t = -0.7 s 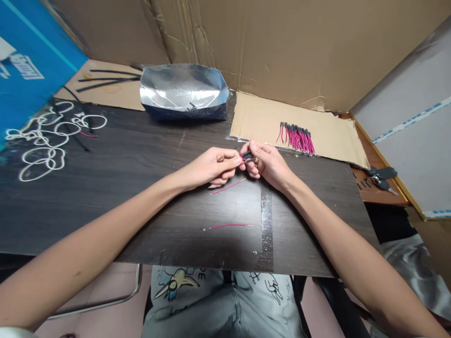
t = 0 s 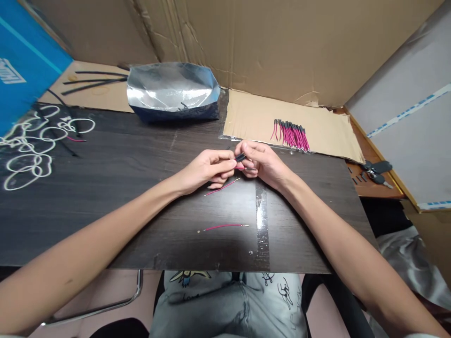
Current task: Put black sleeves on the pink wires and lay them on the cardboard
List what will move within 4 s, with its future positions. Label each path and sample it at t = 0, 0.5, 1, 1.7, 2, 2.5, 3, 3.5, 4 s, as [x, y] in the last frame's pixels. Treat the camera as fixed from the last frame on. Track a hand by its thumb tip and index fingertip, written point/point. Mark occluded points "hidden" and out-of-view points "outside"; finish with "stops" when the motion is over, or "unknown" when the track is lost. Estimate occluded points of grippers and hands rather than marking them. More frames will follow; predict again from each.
bunch of pink wires with black sleeves: [238, 160] [237, 159] [230, 151] [229, 150] [229, 150] [232, 154] [232, 155] [236, 158] [236, 162]
left hand: [242, 165]/[230, 172] [241, 163]/[236, 171] [235, 152]/[233, 160] [237, 153]/[226, 161] [238, 153]/[228, 163] [240, 158]/[232, 166] [238, 162]/[229, 169] [240, 164]/[238, 172] [239, 165]/[233, 174]
right hand: [240, 143]/[238, 156] [238, 144]/[236, 155] [241, 145]/[243, 146] [238, 147]/[239, 150] [239, 144]/[238, 151] [237, 151]/[238, 155] [235, 155]/[238, 154] [241, 140]/[237, 156] [236, 150]/[235, 157]

